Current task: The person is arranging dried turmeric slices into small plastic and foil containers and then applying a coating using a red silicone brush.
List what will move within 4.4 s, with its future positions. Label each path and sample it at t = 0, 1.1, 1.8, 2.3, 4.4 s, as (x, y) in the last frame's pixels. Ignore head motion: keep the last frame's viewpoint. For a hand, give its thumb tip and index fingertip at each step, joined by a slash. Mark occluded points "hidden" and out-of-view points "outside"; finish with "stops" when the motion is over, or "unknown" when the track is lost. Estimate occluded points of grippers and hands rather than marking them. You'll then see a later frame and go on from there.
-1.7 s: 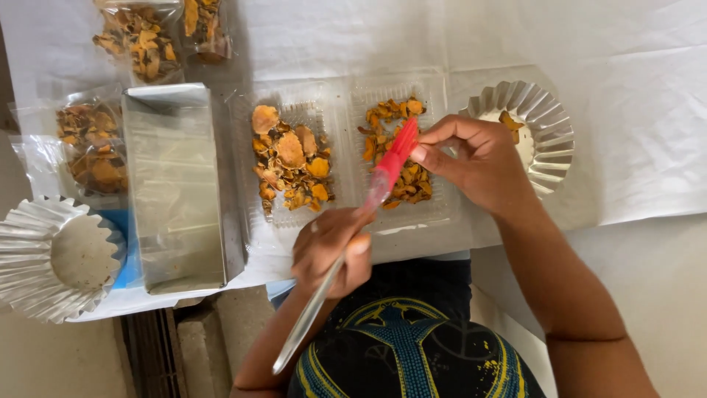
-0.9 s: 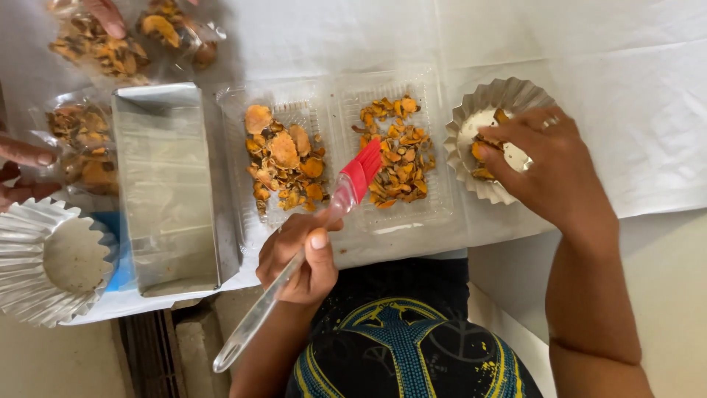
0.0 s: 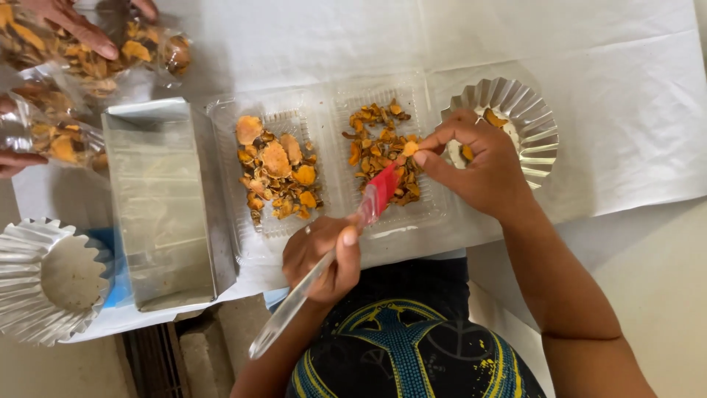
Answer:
red silicone brush with clear handle: (346, 234) (329, 218) (329, 218) (330, 219) (318, 222)
left hand: (352, 231)/(357, 229) (338, 210)/(338, 197) (340, 210)/(340, 196) (341, 210)/(339, 197) (319, 224)/(324, 197)
right hand: (421, 159)/(423, 153) (411, 96)/(448, 103) (401, 79)/(435, 81) (423, 68)/(442, 94) unknown

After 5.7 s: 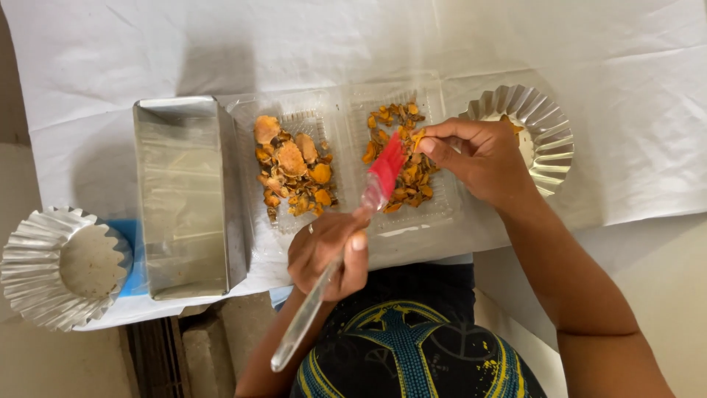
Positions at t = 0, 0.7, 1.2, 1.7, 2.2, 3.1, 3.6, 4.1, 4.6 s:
red silicone brush with clear handle: (356, 227) (323, 223) (330, 225) (364, 235) (328, 235) (323, 231) (361, 242) (355, 234) (313, 230)
pinch of dried turmeric slices: hidden hidden hidden (419, 153) (534, 130) hidden hidden hidden hidden
pinch of dried turmeric slices: hidden hidden hidden hidden hidden hidden (423, 158) (474, 141) hidden
left hand: (366, 229)/(370, 216) (322, 229)/(320, 212) (334, 226)/(339, 211) (367, 232)/(373, 221) (333, 238)/(335, 220) (326, 232)/(333, 217) (365, 239)/(372, 229) (357, 235)/(365, 229) (312, 232)/(322, 214)
right hand: (428, 145)/(421, 136) (442, 164)/(436, 159) (389, 185)/(402, 179) (427, 157)/(431, 148) (527, 133)/(539, 128) (397, 179)/(409, 173) (429, 156)/(430, 149) (481, 137)/(484, 131) (404, 166)/(409, 151)

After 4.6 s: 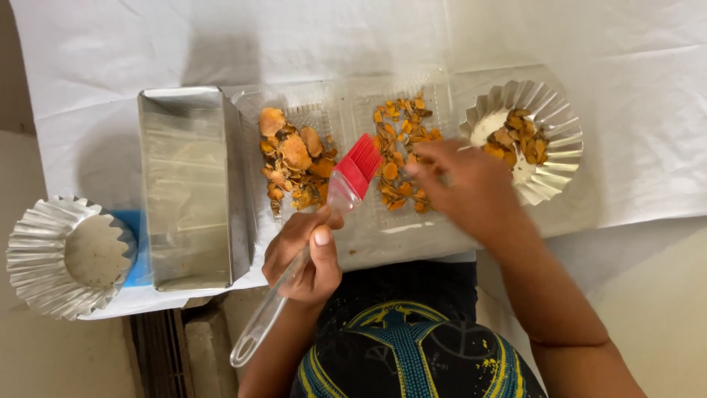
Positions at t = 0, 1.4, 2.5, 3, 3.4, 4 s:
red silicone brush with clear handle: (323, 227) (321, 224) (366, 238) (372, 236) (384, 235) (342, 221)
left hand: (322, 228)/(332, 210) (324, 224)/(327, 208) (374, 231)/(379, 223) (380, 238)/(386, 224) (393, 227)/(396, 222) (355, 219)/(350, 203)
right hand: (415, 163)/(419, 148) (512, 143)/(523, 125) (429, 158)/(432, 142) (428, 157)/(433, 139) (438, 157)/(445, 140) (480, 167)/(494, 136)

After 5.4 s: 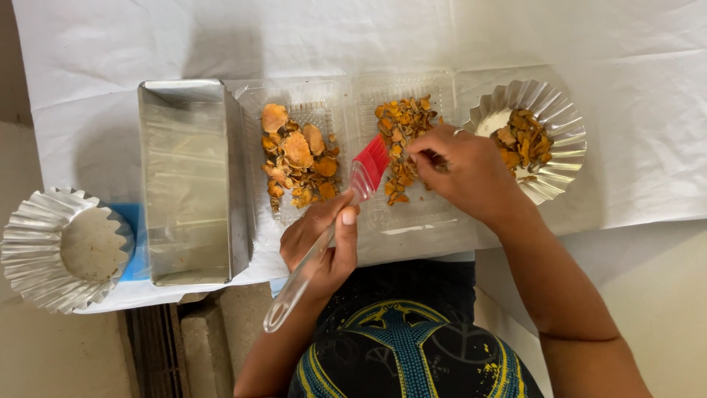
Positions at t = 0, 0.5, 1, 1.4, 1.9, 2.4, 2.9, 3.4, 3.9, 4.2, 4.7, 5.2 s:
red silicone brush with clear handle: (339, 219) (362, 235) (342, 226) (342, 224) (328, 225) (328, 228) (337, 228) (376, 227) (333, 216) (328, 211) (326, 208) (327, 214)
pinch of dried turmeric slices: hidden hidden hidden hidden hidden hidden (423, 150) (440, 137) (546, 118) hidden hidden hidden
left hand: (346, 208)/(353, 195) (370, 242)/(376, 225) (352, 219)/(356, 202) (349, 220)/(349, 204) (332, 220)/(339, 204) (335, 221)/(342, 204) (344, 228)/(354, 209) (380, 225)/(386, 219) (344, 214)/(349, 200) (336, 210)/(339, 192) (330, 200)/(339, 185) (332, 207)/(339, 192)
right hand: (415, 156)/(413, 153) (441, 132)/(446, 121) (447, 142)/(450, 130) (539, 131)/(541, 117) (394, 195)/(394, 174) (402, 199)/(397, 188) (421, 161)/(419, 143) (440, 146)/(439, 127) (542, 126)/(548, 112) (501, 138)/(511, 114) (394, 172)/(396, 137) (405, 167)/(400, 157)

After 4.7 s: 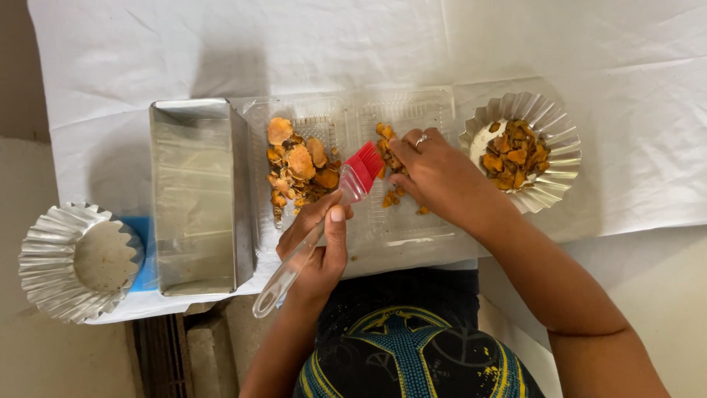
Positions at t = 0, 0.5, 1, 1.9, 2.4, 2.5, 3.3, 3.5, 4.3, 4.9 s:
red silicone brush with clear handle: (329, 217) (331, 222) (367, 239) (347, 230) (331, 220) (328, 220) (335, 229) (335, 236) (352, 227) (342, 222)
pinch of dried turmeric slices: hidden hidden (422, 146) (513, 144) hidden hidden hidden hidden hidden hidden
pinch of dried turmeric slices: hidden hidden hidden hidden hidden hidden hidden (400, 171) (509, 134) hidden
left hand: (333, 208)/(342, 194) (335, 215)/(342, 201) (375, 232)/(380, 222) (356, 226)/(354, 210) (336, 221)/(335, 201) (335, 220)/(334, 199) (340, 231)/(338, 210) (345, 240)/(342, 216) (357, 225)/(363, 208) (351, 207)/(353, 196)
right hand: (396, 181)/(397, 147) (406, 176)/(401, 166) (425, 154)/(425, 131) (521, 155)/(529, 130) (373, 200)/(388, 115) (366, 211)/(375, 125) (400, 185)/(400, 178) (402, 181)/(398, 164) (504, 145)/(515, 126) (429, 199)/(415, 172)

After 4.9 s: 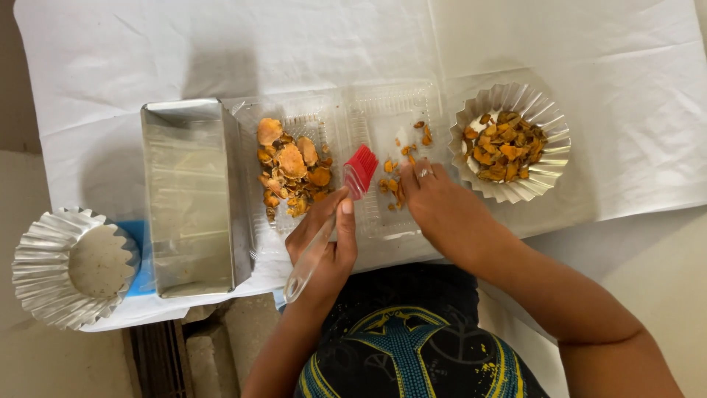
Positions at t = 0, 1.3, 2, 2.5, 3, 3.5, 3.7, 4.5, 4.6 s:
red silicone brush with clear handle: (337, 217) (337, 211) (338, 214) (333, 217) (322, 223) (355, 237) (346, 248) (335, 224) (333, 220)
pinch of dried turmeric slices: hidden hidden hidden hidden hidden (416, 155) (413, 154) (511, 131) hidden
left hand: (345, 201)/(347, 190) (346, 196)/(346, 188) (347, 197)/(347, 186) (342, 201)/(343, 192) (327, 212)/(331, 197) (356, 241)/(361, 228) (357, 241)/(363, 230) (342, 220)/(343, 204) (341, 218)/(342, 200)
right hand: (422, 192)/(407, 166) (423, 170)/(419, 153) (391, 190)/(396, 142) (395, 181)/(394, 170) (393, 177)/(394, 175) (418, 160)/(421, 150) (423, 159)/(426, 151) (523, 138)/(522, 131) (507, 130)/(500, 115)

